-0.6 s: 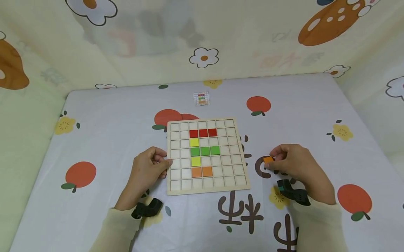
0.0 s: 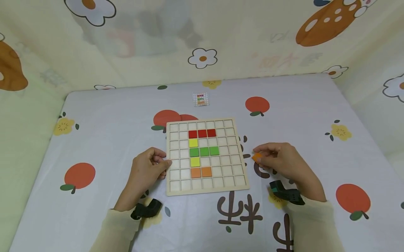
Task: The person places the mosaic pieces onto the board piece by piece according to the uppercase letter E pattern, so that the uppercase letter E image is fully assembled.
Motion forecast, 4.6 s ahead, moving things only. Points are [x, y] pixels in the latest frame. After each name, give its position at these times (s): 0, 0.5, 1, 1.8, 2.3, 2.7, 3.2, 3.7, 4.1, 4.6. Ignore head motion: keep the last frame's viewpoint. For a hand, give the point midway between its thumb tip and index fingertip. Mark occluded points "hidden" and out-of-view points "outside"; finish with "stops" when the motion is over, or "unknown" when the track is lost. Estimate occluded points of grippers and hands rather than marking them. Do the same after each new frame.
orange square mosaic tile: [257, 157] [252, 158] [232, 162] [219, 169] stops
right hand: [261, 156] [257, 158] [239, 163] [226, 169] stops

